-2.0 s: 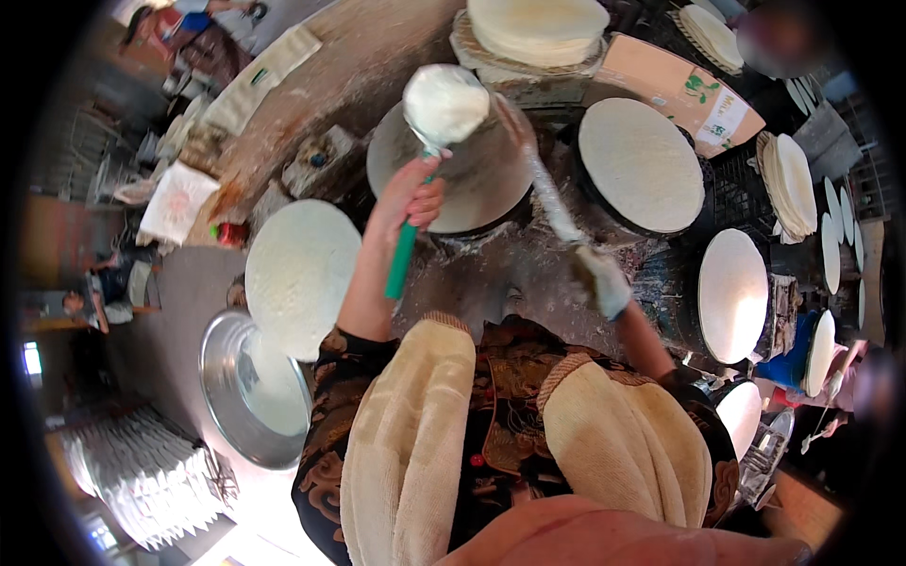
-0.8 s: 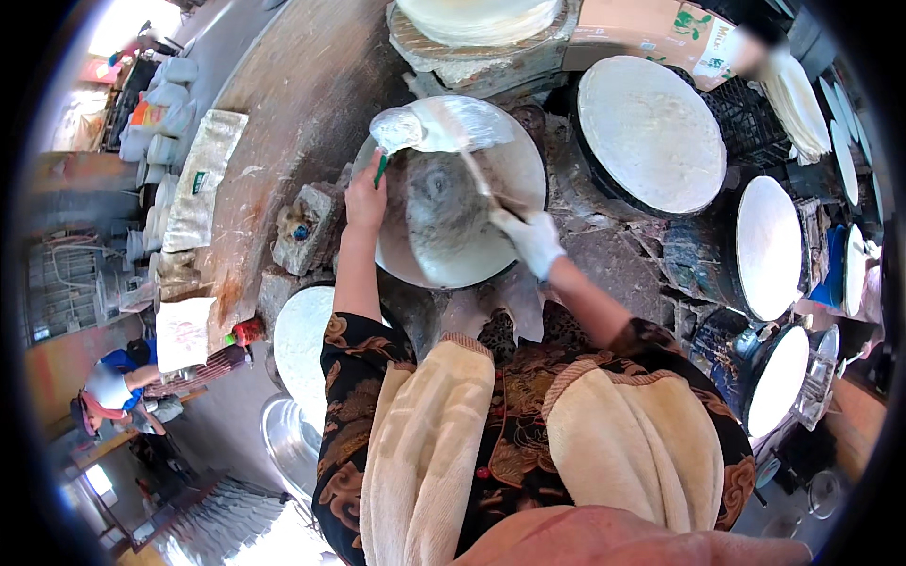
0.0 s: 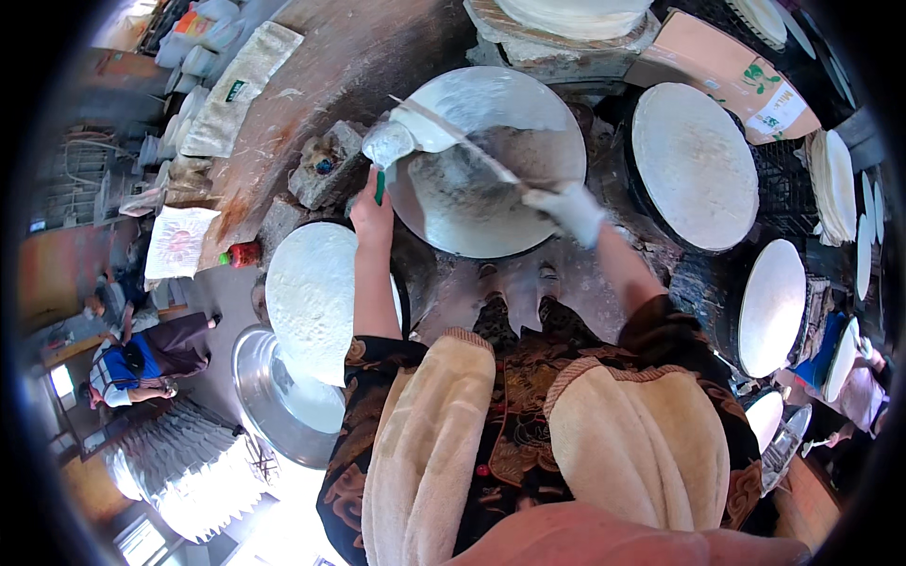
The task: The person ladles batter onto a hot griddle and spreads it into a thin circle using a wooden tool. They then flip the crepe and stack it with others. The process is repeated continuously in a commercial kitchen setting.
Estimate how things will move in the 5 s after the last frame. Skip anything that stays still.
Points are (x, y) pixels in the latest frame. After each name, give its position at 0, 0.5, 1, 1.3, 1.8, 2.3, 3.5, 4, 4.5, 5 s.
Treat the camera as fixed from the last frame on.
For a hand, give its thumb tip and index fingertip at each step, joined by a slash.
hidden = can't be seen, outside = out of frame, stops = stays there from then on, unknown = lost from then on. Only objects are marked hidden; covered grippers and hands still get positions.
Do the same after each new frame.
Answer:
metal ladle with green handle: (384, 156) (394, 199) (419, 247) (456, 270) (417, 240) (279, 330) (296, 307) (324, 281) (353, 269) (378, 246)
long flat wooden spreader: (470, 146) (519, 132) (500, 123) (498, 142) (475, 137) (479, 167) (500, 183) (497, 195) (544, 196) (556, 128)
left hand: (387, 190)/(377, 163) (404, 227)/(386, 207) (431, 276)/(410, 258) (461, 300)/(446, 281) (430, 270)/(412, 255) (300, 342)/(303, 319) (302, 326)/(312, 299) (330, 302)/(354, 312) (364, 290)/(378, 263) (386, 270)/(401, 241)
right hand: (532, 195)/(531, 192) (548, 151)/(546, 150) (541, 141)/(532, 135) (550, 132)/(544, 130) (536, 119)/(543, 121) (545, 124)/(551, 123) (532, 254)/(540, 244) (561, 251)/(569, 236) (604, 241)/(610, 232) (609, 181)/(620, 175)

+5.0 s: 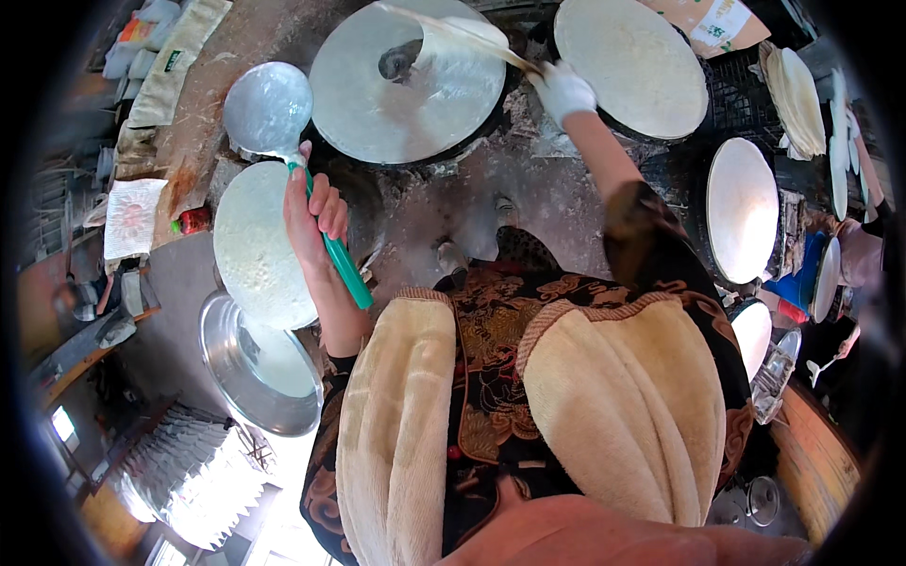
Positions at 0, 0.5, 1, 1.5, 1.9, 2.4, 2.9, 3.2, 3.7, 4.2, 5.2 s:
metal ladle with green handle: (286, 150) (333, 149) (346, 146) (353, 98) (364, 97) (327, 106) (371, 156) (439, 139) (493, 39) (500, 82) (405, 122)
long flat wooden spreader: (470, 38) (428, 74) (487, 48) (493, 82) (439, 80) (416, 119) (449, 149) (381, 137) (486, 80) (495, 105) (399, 152)
thin round cooked crepe: (631, 67) (631, 67) (631, 67) (631, 67) (631, 67) (631, 67) (631, 67) (631, 67) (631, 67) (610, 63) (630, 11)
left hand: (295, 171)/(308, 143) (329, 167)/(342, 159) (348, 153)/(355, 170) (357, 110)/(361, 115) (388, 97)/(397, 104) (340, 111)/(351, 109) (367, 160)/(377, 179) (433, 153)/(439, 168) (483, 69)/(503, 68) (500, 95)/(512, 87) (413, 143)/(422, 138)
right hand: (532, 78)/(546, 74) (458, 103)/(451, 101) (499, 78)/(498, 73) (504, 130)/(501, 122) (468, 122)/(464, 124) (458, 157)/(463, 150) (484, 188)/(479, 189) (451, 195)/(442, 186) (671, 135)/(660, 137) (690, 85)/(700, 85) outside

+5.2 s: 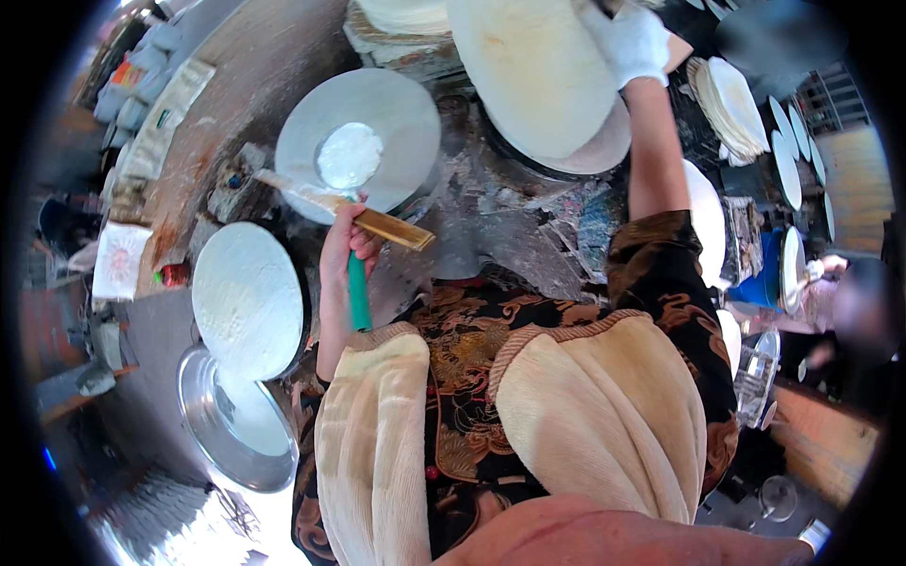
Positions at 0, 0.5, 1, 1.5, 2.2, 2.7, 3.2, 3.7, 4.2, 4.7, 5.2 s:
metal ladle with green handle: (351, 184) (338, 175) (318, 162) (317, 166) (445, 97) (606, 135) (598, 86) (552, 63) (526, 57) (494, 64) (482, 85)
long flat wooden spreader: (347, 209) (336, 197) (317, 184) (315, 189) (540, 107) (613, 179) (618, 183) (583, 113) (573, 102) (579, 120) (600, 113)
thin round cooked crepe: (538, 64) outside outside outside stops
left hand: (357, 201)/(366, 197) (344, 189)/(345, 206) (326, 179)/(330, 169) (323, 186)/(329, 175) (436, 115)/(455, 120) (603, 140)/(605, 148) (586, 98)/(589, 88) (534, 73)/(548, 60) (508, 68)/(521, 52) (478, 80)/(488, 61) (465, 109)/(466, 86)
right hand: (583, 1)/(596, 6) outside outside outside (524, 159)/(523, 145) (615, 216)/(598, 214) (617, 218)/(612, 218) (578, 150)/(572, 153) (579, 144)/(571, 153) (600, 153)/(591, 160) (616, 131)/(608, 133)

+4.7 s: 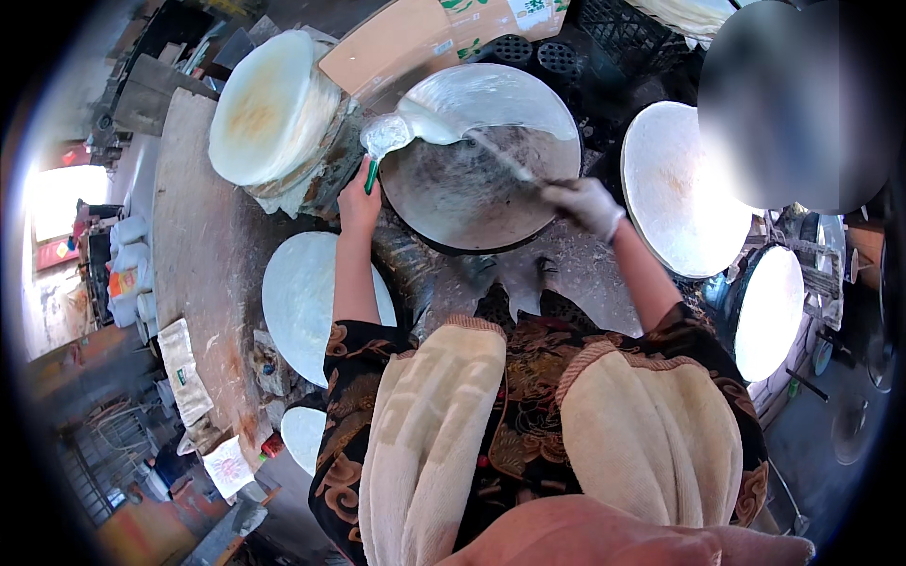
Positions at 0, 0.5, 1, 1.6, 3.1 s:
metal ladle with green handle: (379, 149) (385, 182) (401, 230) (470, 259) (280, 337)
long flat wooden spreader: (503, 156) (521, 127) (491, 124) (473, 159) (569, 187)
left hand: (378, 177)/(371, 151) (387, 220)/(371, 197) (414, 259)/(393, 243) (457, 292)/(444, 266) (296, 348)/(297, 322)
right hand: (545, 187)/(544, 189) (551, 141)/(546, 140) (527, 126)/(524, 128) (538, 124)/(532, 124) (646, 217)/(639, 200)

